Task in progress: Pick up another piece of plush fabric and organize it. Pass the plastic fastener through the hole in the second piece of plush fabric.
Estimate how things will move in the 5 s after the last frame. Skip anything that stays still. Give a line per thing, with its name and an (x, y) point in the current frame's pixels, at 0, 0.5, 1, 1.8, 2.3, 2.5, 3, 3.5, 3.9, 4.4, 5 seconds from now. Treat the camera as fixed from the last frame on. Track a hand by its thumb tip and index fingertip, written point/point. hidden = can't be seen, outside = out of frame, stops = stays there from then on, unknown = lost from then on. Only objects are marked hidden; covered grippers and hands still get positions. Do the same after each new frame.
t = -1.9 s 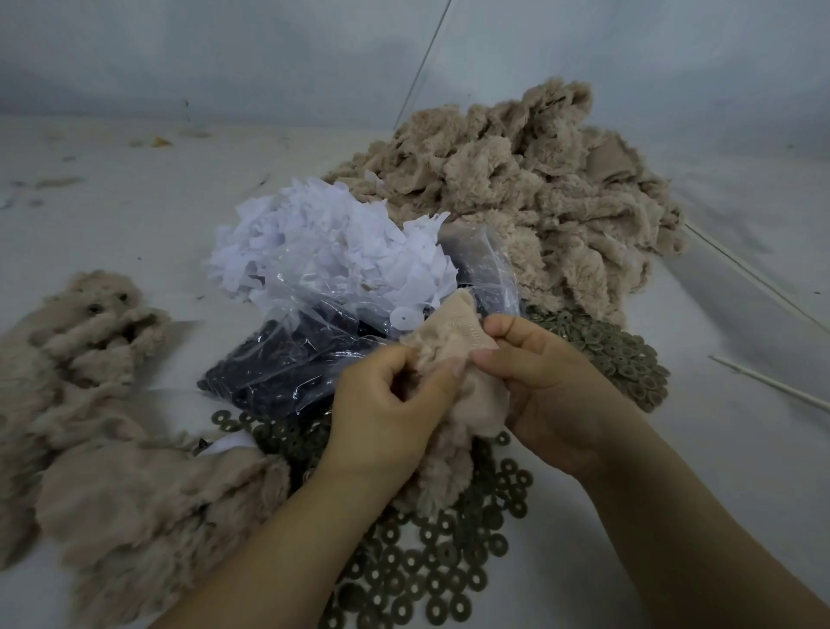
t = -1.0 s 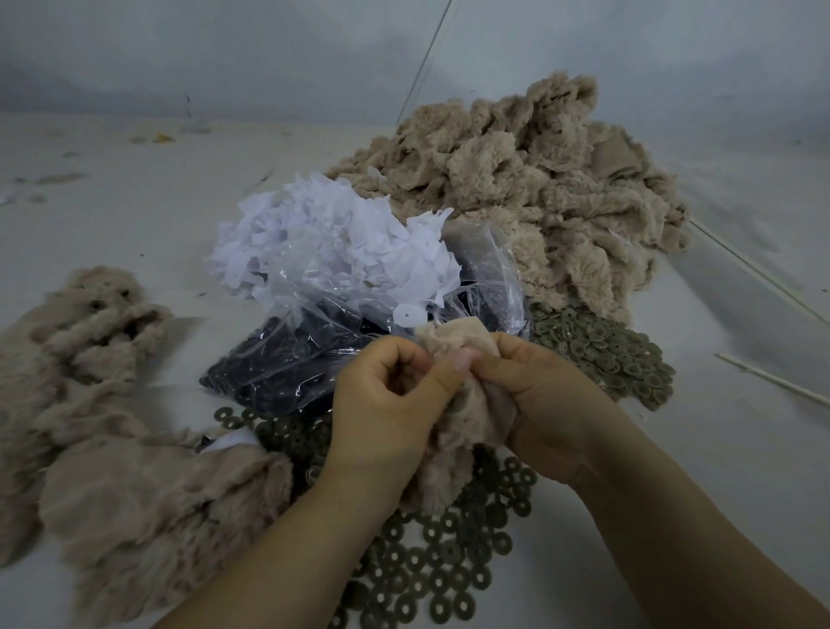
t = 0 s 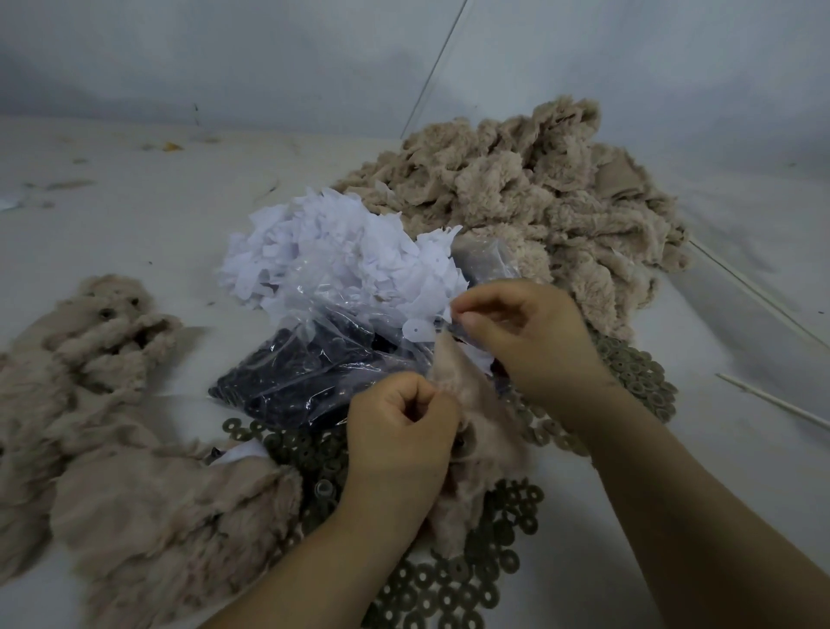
tan plush fabric piece: (472, 438) (449, 449) (453, 441) (471, 428) (475, 424) (475, 426) (473, 433) (474, 434) (493, 421) (487, 426) (474, 437)
small black plastic fastener: hidden hidden (452, 314) hidden hidden hidden hidden (457, 401) hidden hidden hidden
left hand: (444, 399)/(430, 432) (406, 385)/(396, 423) (412, 381)/(407, 410) (450, 372)/(454, 395) (464, 387)/(455, 393) (463, 391)/(454, 395) (463, 394)/(457, 391) (448, 394)/(437, 390) (471, 401)/(476, 364) (455, 390)/(467, 375) (448, 388)/(452, 394)
right hand: (461, 318)/(451, 309) (370, 359)/(357, 342) (458, 317)/(452, 334) (460, 399)/(458, 383) (484, 399)/(486, 420) (498, 386)/(485, 413) (468, 384)/(463, 381) (455, 391)/(456, 387) (468, 383)/(451, 379) (474, 387)/(446, 384) (428, 338)/(413, 314)

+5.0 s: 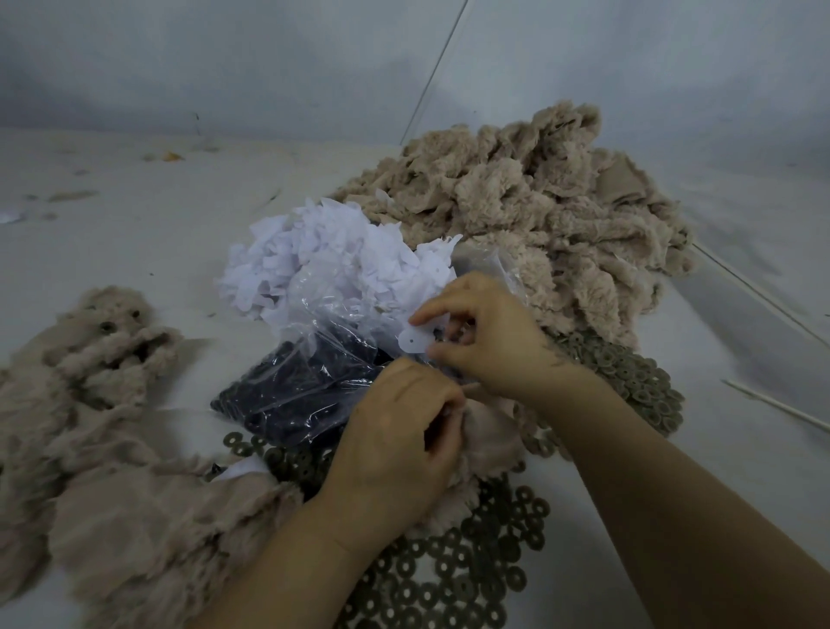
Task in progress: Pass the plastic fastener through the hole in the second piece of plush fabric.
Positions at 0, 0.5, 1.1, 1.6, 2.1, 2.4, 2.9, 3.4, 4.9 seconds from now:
tan plush fabric piece: (477, 451) (471, 452) (480, 449) (496, 460) (482, 463) (483, 461) (478, 460) (468, 477) (470, 454)
white fabric backing piece with holes: (416, 338) (472, 343) (562, 343) (528, 391) (524, 456) (520, 450) (514, 448) (481, 441) (503, 448)
left hand: (450, 400)/(455, 407) (440, 396)/(457, 388) (451, 404)/(468, 398) (465, 410)/(480, 408) (470, 408)/(483, 407) (473, 407)/(477, 415) (467, 399)/(473, 413) (449, 392)/(453, 384) (455, 396)/(459, 393)
right hand: (430, 349)/(414, 325) (470, 314)/(472, 323) (590, 312)/(581, 325) (530, 340)/(520, 336) (499, 395)/(486, 401) (484, 388)/(476, 394) (485, 395)/(479, 397) (478, 417)/(467, 403) (513, 502)/(522, 479)

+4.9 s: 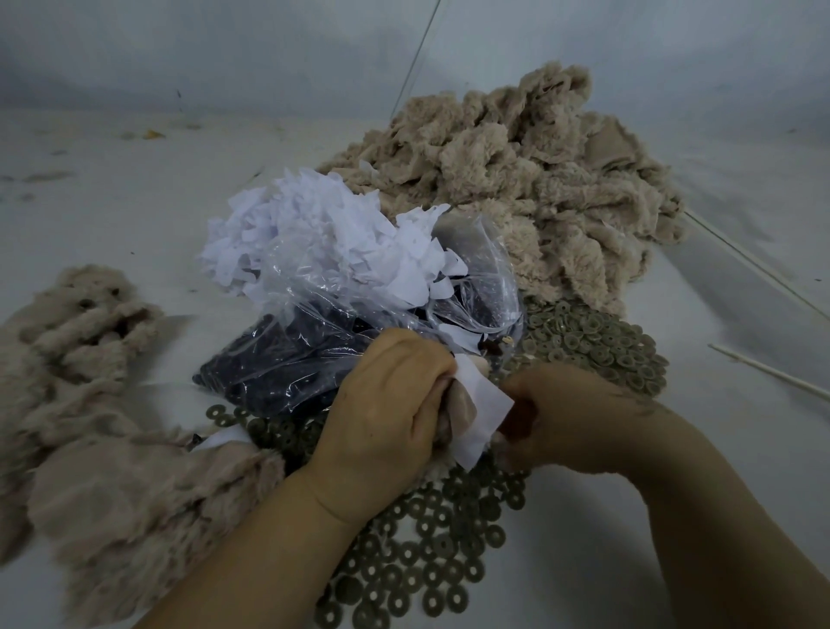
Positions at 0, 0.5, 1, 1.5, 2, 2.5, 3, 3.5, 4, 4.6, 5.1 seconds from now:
tan plush fabric piece: (449, 418) (448, 419) (451, 423) (443, 424) (437, 428) (436, 428) (425, 414) (438, 405) (450, 395) (470, 395) (453, 426)
white fabric backing piece with holes: (479, 409) (479, 410) (479, 412) (469, 413) (464, 418) (460, 415) (457, 381) (472, 339) (476, 349) (471, 342) (462, 340)
olive plastic washer: hidden hidden (461, 336) (447, 351) (441, 358) hidden hidden hidden hidden hidden hidden
left hand: (433, 360)/(438, 358) (433, 361)/(438, 359) (438, 366)/(445, 369) (434, 363)/(438, 364) (434, 359)/(434, 342) (425, 350)/(424, 344) (405, 340)/(410, 334) (416, 335)/(404, 336) (429, 374)/(444, 365) (467, 362)/(466, 341) (432, 360)/(448, 345)
right hand: (494, 464)/(503, 442) (489, 453)/(493, 434) (465, 333)/(459, 323) (456, 347)/(447, 335) (448, 357)/(448, 336) (447, 345)/(448, 341) (436, 381)/(511, 394) (460, 337)/(478, 381) (470, 321)/(496, 369) (479, 334)/(502, 366) (446, 381)/(445, 394)

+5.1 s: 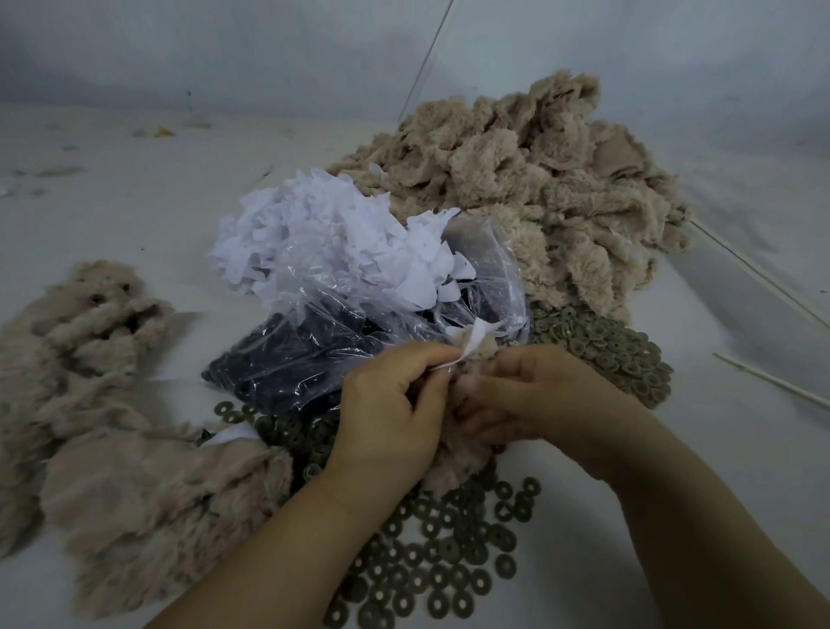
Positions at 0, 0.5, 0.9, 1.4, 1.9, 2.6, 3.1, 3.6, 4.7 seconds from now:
tan plush fabric piece: (460, 428) (467, 414) (471, 401) (470, 423) (483, 406) (461, 393) (464, 402) (468, 405) (464, 425)
white fabric backing piece with holes: (471, 344) (466, 334) (460, 326) (459, 327) (471, 335) (465, 299) (465, 307) (464, 307) (453, 329)
left hand: (441, 363)/(457, 348) (437, 363)/(455, 347) (427, 353)/(452, 339) (451, 361)/(474, 345) (442, 359)/(463, 344) (413, 336)/(428, 357) (423, 339)/(433, 369) (425, 340)/(429, 378) (447, 352)/(458, 346)
right hand: (454, 383)/(452, 396) (469, 355)/(471, 380) (468, 340)/(421, 342) (443, 372)/(420, 378) (459, 338)/(423, 346) (464, 335)/(422, 342) (462, 337)/(425, 347) (446, 354)/(409, 359) (435, 387)/(417, 386)

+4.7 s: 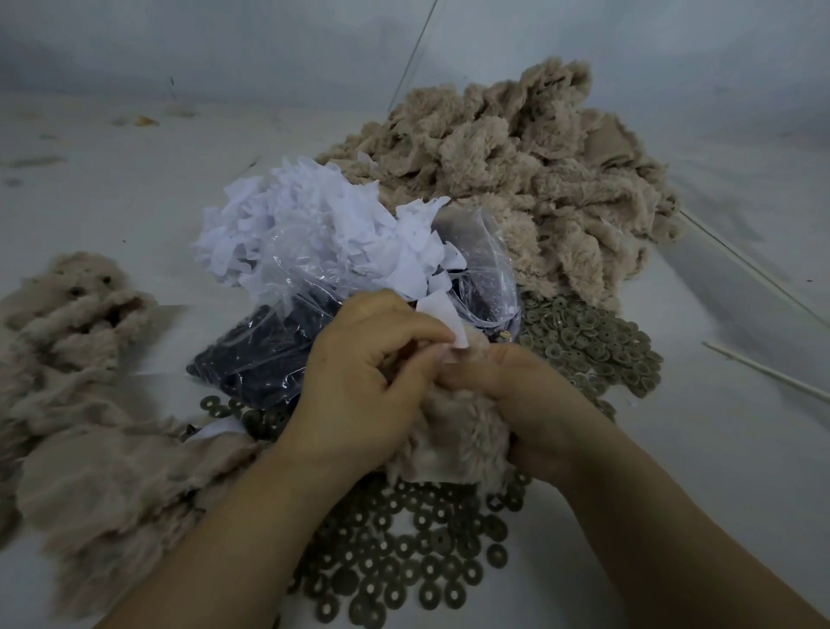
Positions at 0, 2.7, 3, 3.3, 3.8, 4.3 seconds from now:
tan plush fabric piece: (454, 415) (409, 384) (418, 375) (440, 380) (440, 390) (435, 386)
white fabric backing piece with holes: (442, 319) (400, 314) (411, 306) (431, 316) (437, 329) (429, 332)
left hand: (437, 342)/(447, 336) (400, 325)/(404, 331) (404, 322)/(408, 326) (426, 335)/(428, 338) (446, 360)/(434, 352) (435, 358)/(427, 354)

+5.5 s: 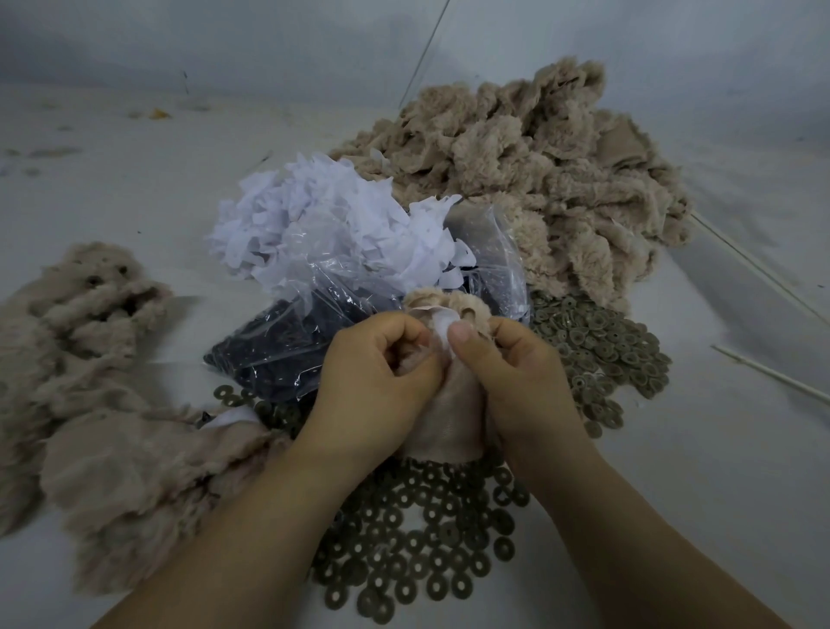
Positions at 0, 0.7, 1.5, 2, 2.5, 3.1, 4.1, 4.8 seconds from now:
white fabric backing piece with holes: (441, 326) (437, 320) (411, 316) (416, 314) (409, 311) (420, 313) (415, 325) (409, 325)
left hand: (448, 347)/(442, 355) (435, 343)/(452, 324) (430, 334)/(432, 333) (434, 334)/(434, 326) (434, 342)/(435, 324) (440, 347)/(440, 337) (442, 352)/(438, 352) (432, 353)/(430, 364)
right hand: (447, 326)/(448, 349) (456, 331)/(440, 340) (440, 347)/(423, 328) (445, 347)/(414, 339) (469, 325)/(416, 339) (447, 367)/(447, 370) (450, 354)/(466, 385) (441, 353)/(445, 361)

